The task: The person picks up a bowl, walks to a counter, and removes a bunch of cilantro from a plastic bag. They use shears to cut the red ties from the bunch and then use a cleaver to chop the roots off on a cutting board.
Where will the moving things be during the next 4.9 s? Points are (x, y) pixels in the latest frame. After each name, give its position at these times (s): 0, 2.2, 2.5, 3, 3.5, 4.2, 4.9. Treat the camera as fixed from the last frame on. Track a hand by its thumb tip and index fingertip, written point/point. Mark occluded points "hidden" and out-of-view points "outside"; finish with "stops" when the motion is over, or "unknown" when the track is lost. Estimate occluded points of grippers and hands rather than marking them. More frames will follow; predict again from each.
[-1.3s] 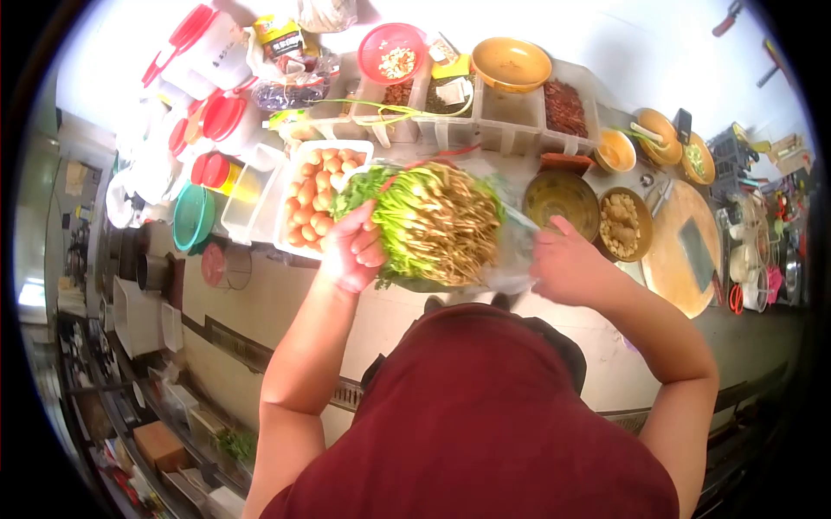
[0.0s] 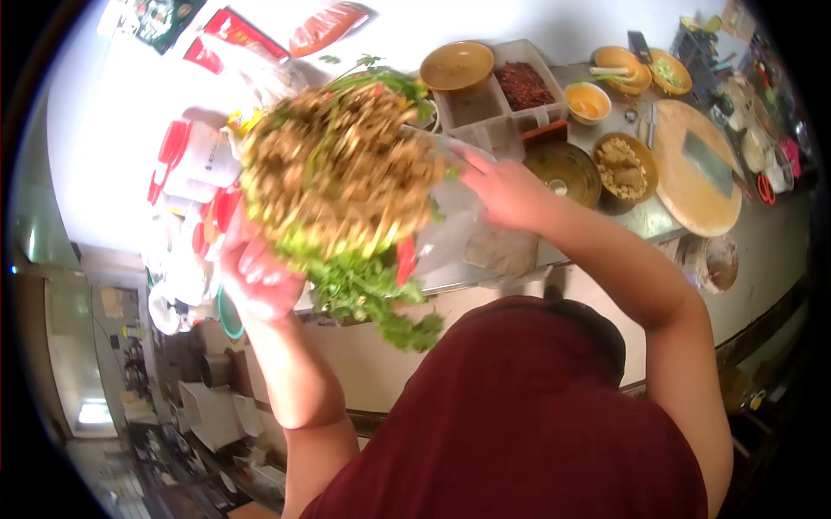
bunch of cilantro: (340, 195) (462, 94) (545, 157) (612, 190) (680, 176) (731, 187) (722, 191)
cleaver with wooden handle: (709, 165) (709, 165) (709, 165) (709, 165) (709, 165) (719, 183) (731, 168)
yellow bowl of garlic and ginger: (623, 167) (623, 167) (623, 167) (610, 135) (599, 117) stops
left hand: (238, 215)/(237, 228) (317, 146)/(352, 154) (451, 190)/(496, 198) (575, 227)/(593, 199) (672, 190)/(665, 171) (729, 181)/(729, 186) (727, 186)/(716, 140)
right hand: (489, 200)/(452, 164) (621, 256)/(628, 231) (659, 219)/(653, 220) (640, 157)/(632, 150) (699, 179)/(696, 163) (754, 206)/(753, 201) (756, 207)/(752, 193)

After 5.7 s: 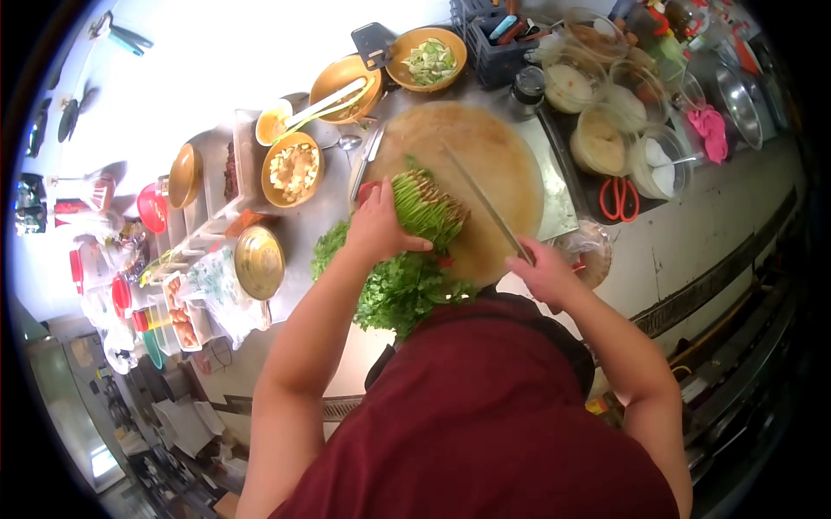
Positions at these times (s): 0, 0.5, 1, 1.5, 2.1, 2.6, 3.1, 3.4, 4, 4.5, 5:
cleaver with wooden handle: (483, 199) (440, 216) (429, 209) (426, 199) (405, 184) (432, 202) (460, 224) (487, 243) (458, 215) (440, 206) (429, 208)
left hand: (427, 241)/(385, 173) (424, 237)/(387, 181) (428, 237)/(390, 185) (427, 238)/(390, 183) (425, 236)/(389, 182) (427, 235)/(389, 183) (415, 245)/(390, 185) (433, 260)/(403, 198) (440, 268)/(404, 199) (422, 247)/(395, 185) (421, 240)/(395, 182)
right hand: (511, 262)/(510, 241) (495, 272)/(494, 264) (479, 258)/(483, 248) (466, 234)/(470, 250) (445, 222)/(452, 237) (468, 241)/(471, 253) (506, 268)/(503, 264) (537, 291)/(529, 276) (515, 269)/(504, 260) (498, 266)/(494, 266) (492, 268)/(490, 265)

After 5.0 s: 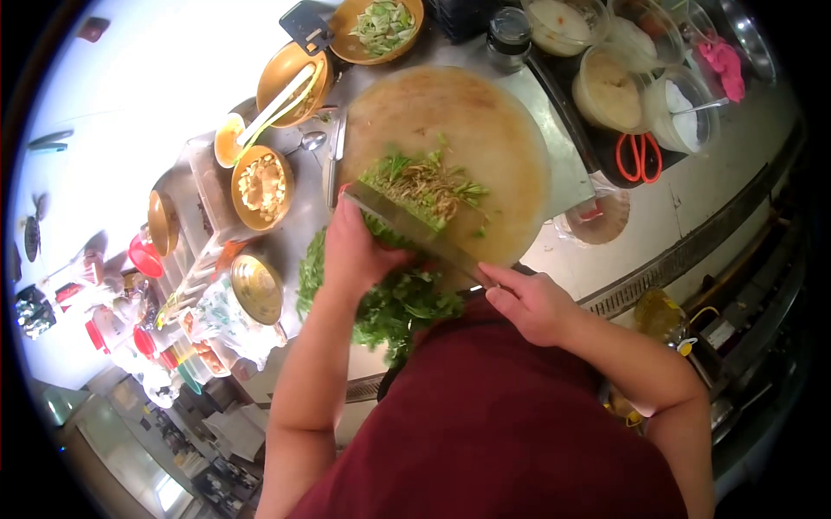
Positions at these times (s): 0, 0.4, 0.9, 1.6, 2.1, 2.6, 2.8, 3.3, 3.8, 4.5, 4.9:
bunch of cilantro: (383, 275) (370, 271) (372, 263) (368, 258) (367, 260) (368, 259) (365, 262) (369, 269) (363, 266) (373, 277) (387, 282)
cleaver with wooden handle: (405, 224) (393, 219) (377, 192) (375, 183) (372, 183) (398, 197) (397, 187) (413, 189) (375, 195) (438, 192) (412, 230)
pile of cilantro root ends: (431, 186) (431, 186) (431, 186) (431, 186) (431, 186) (431, 186) (436, 178) (466, 166) stops
left hand: (409, 250)/(364, 188) (376, 236)/(366, 197) (346, 184)/(354, 185) (379, 217)/(349, 183) (380, 225)/(347, 184) (382, 225)/(350, 182) (388, 242)/(355, 188) (394, 262)/(360, 198) (373, 253)/(359, 190) (412, 274)/(369, 222) (423, 280)/(380, 230)
right hand: (492, 290)/(490, 280) (467, 279)/(470, 270) (432, 236)/(436, 238) (424, 220)/(437, 235) (416, 217)/(438, 237) (441, 232)/(458, 250) (441, 223)/(462, 247) (473, 246)/(480, 263) (419, 224)/(445, 252) (486, 247)/(490, 262) (458, 270)/(463, 284)

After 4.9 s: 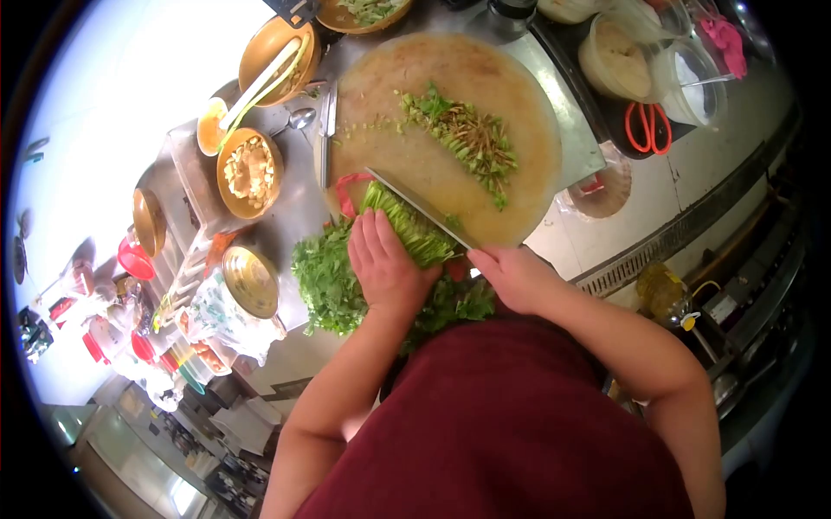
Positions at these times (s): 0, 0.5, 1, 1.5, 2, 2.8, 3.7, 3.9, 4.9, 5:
bunch of cilantro: (392, 266) (390, 263) (390, 261) (392, 256) (388, 262) (392, 265) (355, 282) (325, 278) (314, 270) (314, 270)
cleaver with wooden handle: (418, 206) (431, 166) (462, 167) (499, 119) (510, 125) (523, 121) (543, 130) (555, 132) (564, 155) (555, 152)
pile of cilantro root ends: (470, 136) (470, 136) (470, 136) (470, 136) (470, 136) (470, 136) (470, 136) (470, 136) (481, 143) (485, 146)
left hand: (431, 261)/(382, 208) (426, 256)/(374, 204) (423, 259)/(362, 201) (411, 272)/(343, 228) (401, 283)/(339, 243) (361, 276)/(363, 261) (328, 317)/(303, 310) (305, 301)/(284, 299) (437, 99)/(395, 66) (461, 115)/(432, 74)
right hand: (472, 249)/(475, 264) (486, 216)/(498, 221) (521, 231)/(521, 213) (552, 202)/(556, 182) (556, 202)/(558, 185) (563, 208)/(557, 194) (579, 207)/(567, 208) (587, 202)/(577, 221) (605, 196)/(588, 246) (597, 191)/(583, 245)

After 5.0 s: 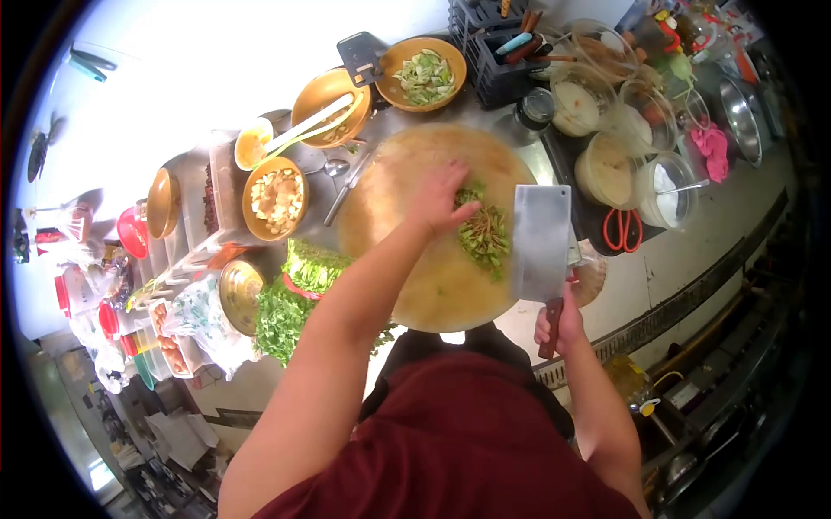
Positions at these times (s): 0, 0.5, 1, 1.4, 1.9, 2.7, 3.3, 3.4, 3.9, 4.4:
bunch of cilantro: (296, 296) (296, 296) (296, 296) (296, 296) (296, 296) (296, 296) (296, 296) (296, 296) (296, 296) (326, 305)
cleaver with wooden handle: (540, 244) (499, 247) (500, 256) (600, 358) (627, 319) (568, 296) (511, 283) (561, 290) (637, 319) (498, 212)
pile of cilantro root ends: (483, 231) (480, 242) (490, 238) (595, 329) hidden hidden (568, 276) stops
left hand: (473, 202)/(457, 162) (498, 256)/(473, 213) (504, 254)/(479, 212) (610, 344)/(605, 303) (615, 266)/(614, 266) (473, 288)/(472, 251) (499, 268)/(472, 239) (560, 290)/(549, 251) (584, 324)/(591, 296) (297, 286)/(288, 286)
right hand: (570, 278)/(552, 321) (528, 283)/(518, 327) (530, 292)/(519, 342) (607, 391)/(575, 420) (633, 326)/(622, 329) (575, 361)/(575, 358) (526, 352)/(528, 343) (563, 364)/(565, 355) (619, 377)/(626, 361) (520, 273)/(529, 244)

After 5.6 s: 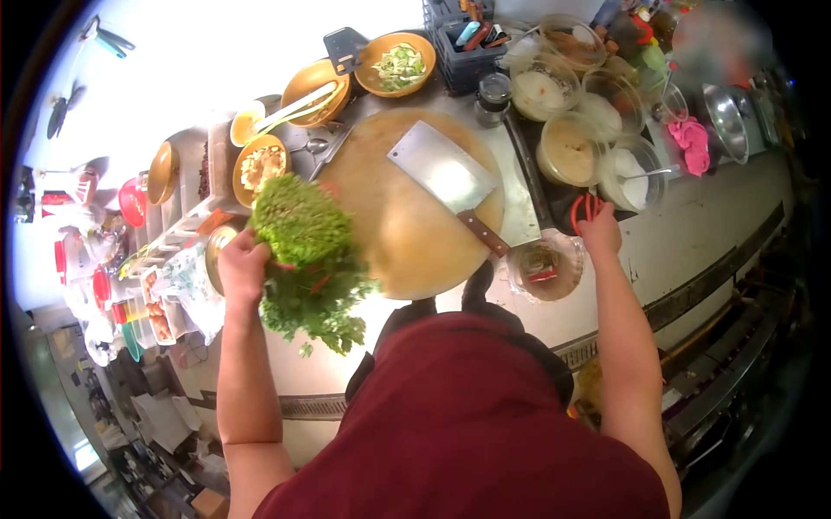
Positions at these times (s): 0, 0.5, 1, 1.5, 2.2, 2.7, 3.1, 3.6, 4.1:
bunch of cilantro: (308, 257) (376, 243) (338, 261) (332, 261) (334, 256) (336, 256) (338, 255) stops
red-handled shears: (587, 208) (545, 284) (441, 274) (414, 284) (408, 286) (409, 287) (410, 287) (401, 274) (400, 266)
left hand: (267, 245)/(273, 246) (340, 235)/(335, 238) (295, 259)/(297, 245) (286, 255)/(293, 239) (296, 252)/(298, 238) (298, 255)/(298, 244) (300, 255)/(301, 247) (302, 259)/(298, 244) (308, 263)/(309, 242)
right hand: (585, 220)/(602, 205) (543, 296)/(553, 280) (434, 297)/(453, 270) (404, 304)/(425, 281) (398, 306)/(424, 285) unknown

